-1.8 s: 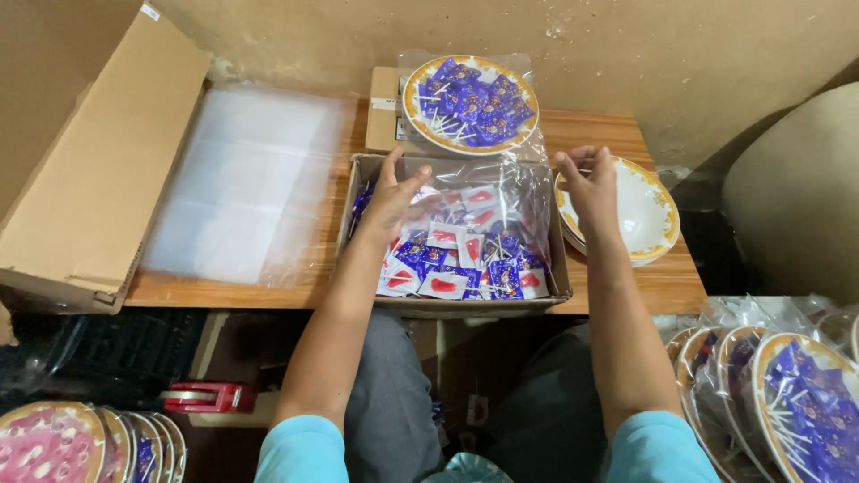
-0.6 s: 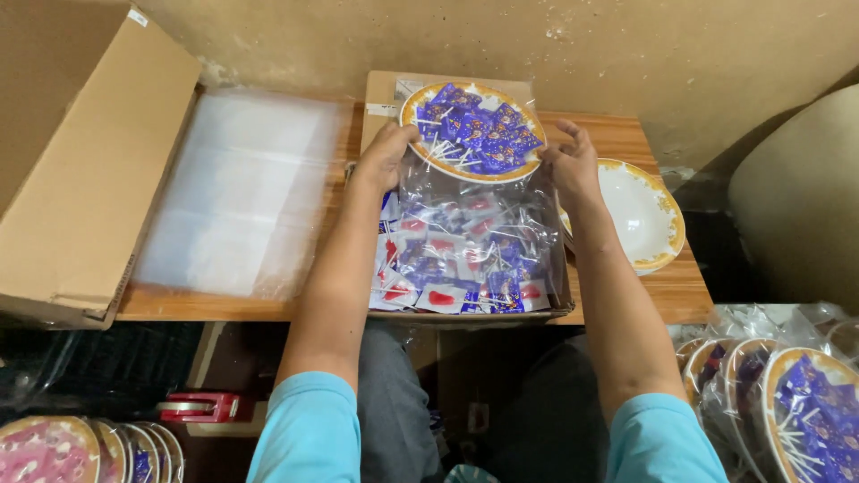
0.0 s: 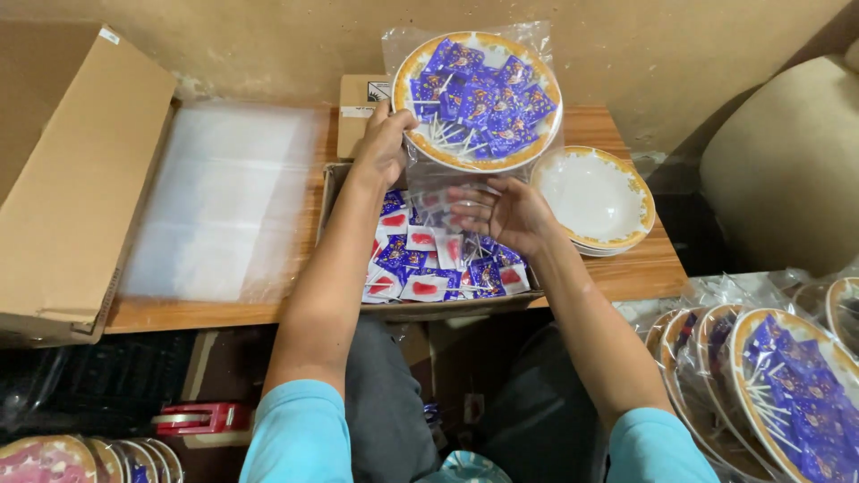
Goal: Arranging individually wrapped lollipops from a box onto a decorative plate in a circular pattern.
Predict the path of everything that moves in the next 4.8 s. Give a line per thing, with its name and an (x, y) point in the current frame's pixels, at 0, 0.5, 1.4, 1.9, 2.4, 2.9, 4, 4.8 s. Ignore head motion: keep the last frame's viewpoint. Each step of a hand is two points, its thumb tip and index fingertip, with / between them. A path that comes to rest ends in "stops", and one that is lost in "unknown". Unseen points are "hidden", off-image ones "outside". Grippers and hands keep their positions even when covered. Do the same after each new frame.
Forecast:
plastic-wrapped plate of purple lollipops: (478, 102) (511, 164) (697, 216) outside outside outside outside outside
left hand: (424, 125)/(412, 100) (442, 168)/(445, 147) (632, 194)/(623, 161) outside/(849, 329) outside outside (674, 458)/(680, 471) (540, 184)/(536, 168)
right hand: (488, 180)/(460, 180) (620, 150)/(551, 126) (783, 225)/(810, 192) outside outside outside outside (620, 207)/(641, 199)

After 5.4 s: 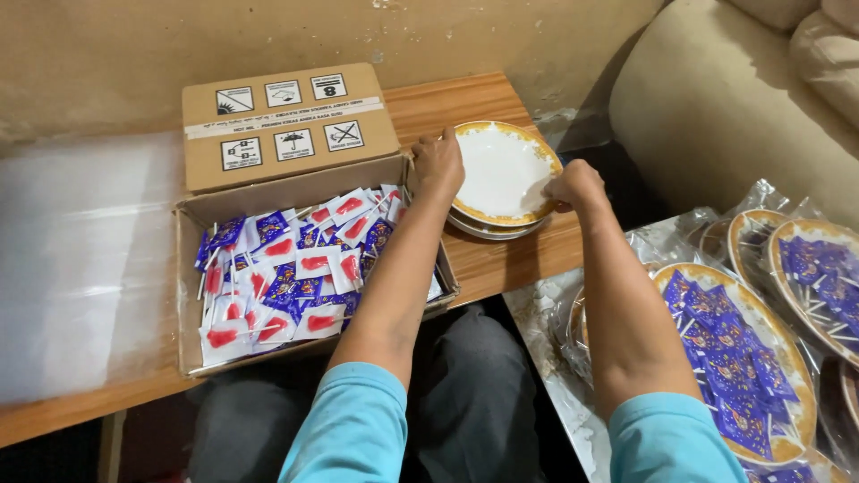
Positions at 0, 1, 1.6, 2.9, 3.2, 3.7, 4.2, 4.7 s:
white plate with gold rim: (499, 173) (290, 122) stops
clear plastic bag: hidden hidden (69, 272) (86, 259) (70, 272) outside (246, 94) (277, 119)
left hand: (450, 160)/(444, 141) (218, 149)/(214, 105) (224, 133)/(207, 114) (92, 277)/(87, 284) (44, 223)/(52, 231) outside (174, 146)/(176, 138) (221, 157)/(220, 160)
right hand: (548, 190)/(566, 186) (361, 120)/(380, 93) (356, 102)/(374, 76) (180, 257)/(139, 245) (105, 220)/(113, 205) (45, 78)/(78, 109) (287, 36)/outside (365, 33)/(374, 58)

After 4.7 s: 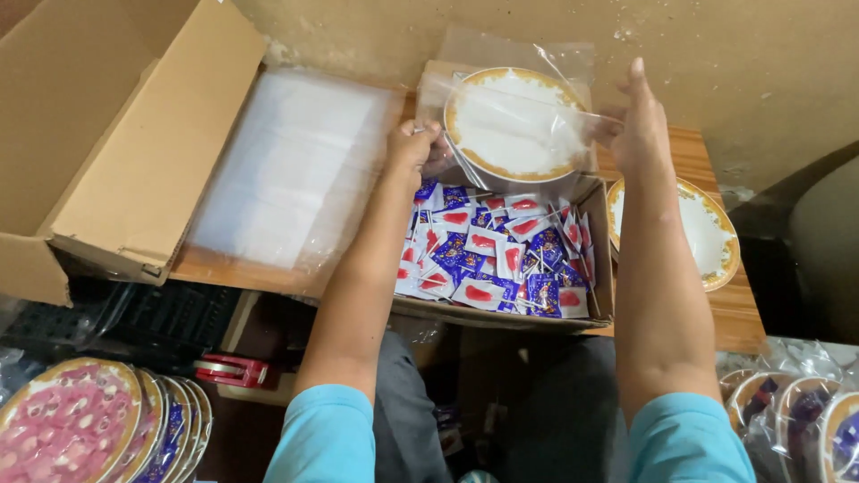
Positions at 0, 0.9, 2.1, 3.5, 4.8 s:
white plate with gold rim: (517, 123) (517, 123) (517, 123) (524, 125) (552, 200)
clear plastic bag: (510, 110) (519, 119) (522, 105) (522, 102) (536, 158)
left hand: (438, 126)/(436, 129) (500, 194)/(506, 153) (452, 144)/(452, 131) (470, 141)/(463, 104) (478, 172)/(486, 143)
right hand: (642, 61)/(616, 84) (607, 131)/(643, 121) (618, 154)/(614, 145) (568, 154)/(571, 157) (615, 176)/(608, 142)

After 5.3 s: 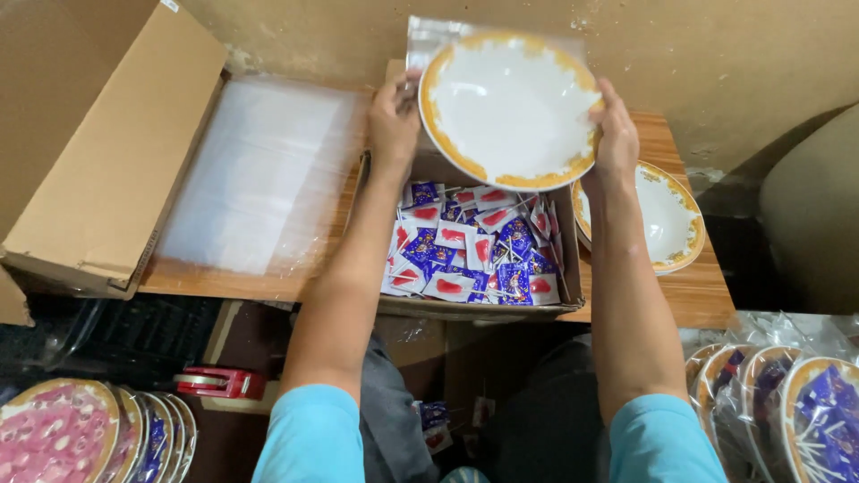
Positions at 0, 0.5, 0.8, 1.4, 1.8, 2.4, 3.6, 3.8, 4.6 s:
white plate with gold rim: (513, 111) (489, 103) (479, 122) (503, 55) (478, 113) (484, 109) stops
clear plastic bag: (497, 74) (486, 72) (477, 88) (502, 24) (475, 82) stops
purple wrapped lollipop: hidden hidden hidden hidden hidden hidden (505, 131) (505, 122) (490, 117)
left hand: (424, 99)/(420, 72) (414, 98)/(417, 76) (409, 117)/(411, 96) (422, 53)/(426, 27) (409, 108)/(414, 90) (408, 179)/(414, 182) (448, 146)/(452, 135) (456, 135)/(458, 128) (395, 202)/(391, 199)
right hand: (596, 117)/(603, 82) (561, 104)/(566, 75) (544, 121)/(542, 101) (570, 57)/(587, 32) (539, 114)/(551, 97) (537, 186)/(527, 185) (523, 147)/(522, 145) (515, 140)/(517, 138) (522, 195)/(529, 189)

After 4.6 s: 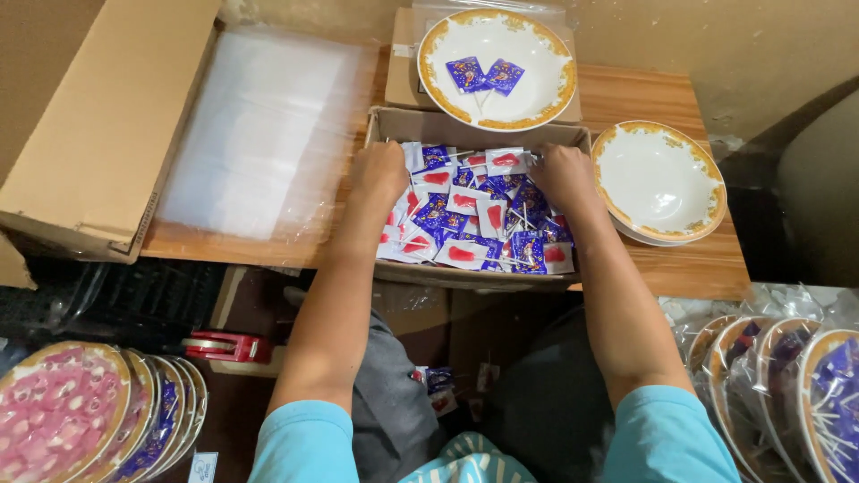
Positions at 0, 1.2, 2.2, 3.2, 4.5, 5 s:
purple wrapped lollipop: (411, 157) (451, 149) (479, 64) (484, 60) stops
purple wrapped lollipop: (506, 161) (534, 155) (524, 73) stops
purple wrapped lollipop: hidden hidden hidden (518, 243) (535, 45) (513, 69)
left hand: (398, 171)/(395, 168) (413, 153)/(413, 153) (475, 85)/(466, 80) (436, 191)/(445, 198) (461, 111)/(462, 108) (482, 84)/(476, 65)
right hand: (533, 167)/(541, 160) (577, 164)/(574, 154) (540, 97)/(548, 97) (512, 246)/(520, 240) (556, 72)/(554, 76) (521, 81)/(529, 91)

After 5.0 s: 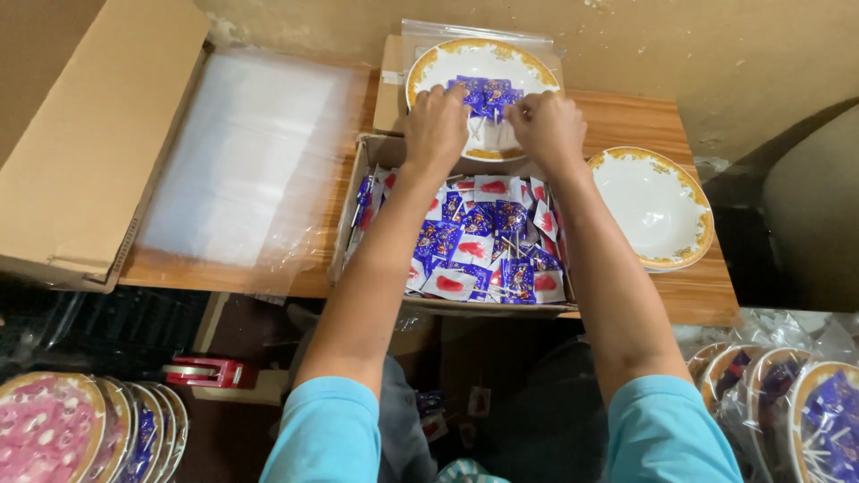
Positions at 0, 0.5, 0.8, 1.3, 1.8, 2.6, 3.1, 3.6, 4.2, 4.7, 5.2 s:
purple wrapped lollipop: hidden hidden hidden hidden (411, 181) (447, 122) (450, 96) (447, 88) stops
purple wrapped lollipop: hidden hidden (507, 221) (495, 231) (486, 207) (531, 99) (535, 71) (512, 92) stops
purple and white wrapped red lollipop: hidden hidden hidden hidden hidden hidden hidden hidden (427, 203) (427, 203) (442, 182)
left hand: (468, 109)/(461, 90) (405, 186)/(409, 183) (389, 196)/(394, 190) (398, 201)/(405, 196) (394, 202)/(391, 194) (427, 156)/(427, 157) (461, 125)/(466, 123) (415, 94)/(413, 94) (399, 192)/(408, 198) (398, 202)/(399, 197) (413, 188)/(416, 183)
right hand: (506, 106)/(515, 115) (519, 229)/(509, 221) (525, 248)/(511, 236) (531, 224)/(530, 216) (526, 221)/(522, 209) (558, 122)/(557, 117) (572, 92)/(561, 97) (536, 114)/(545, 113) (515, 234)/(528, 223) (514, 242)/(524, 226) (527, 202)/(528, 195)

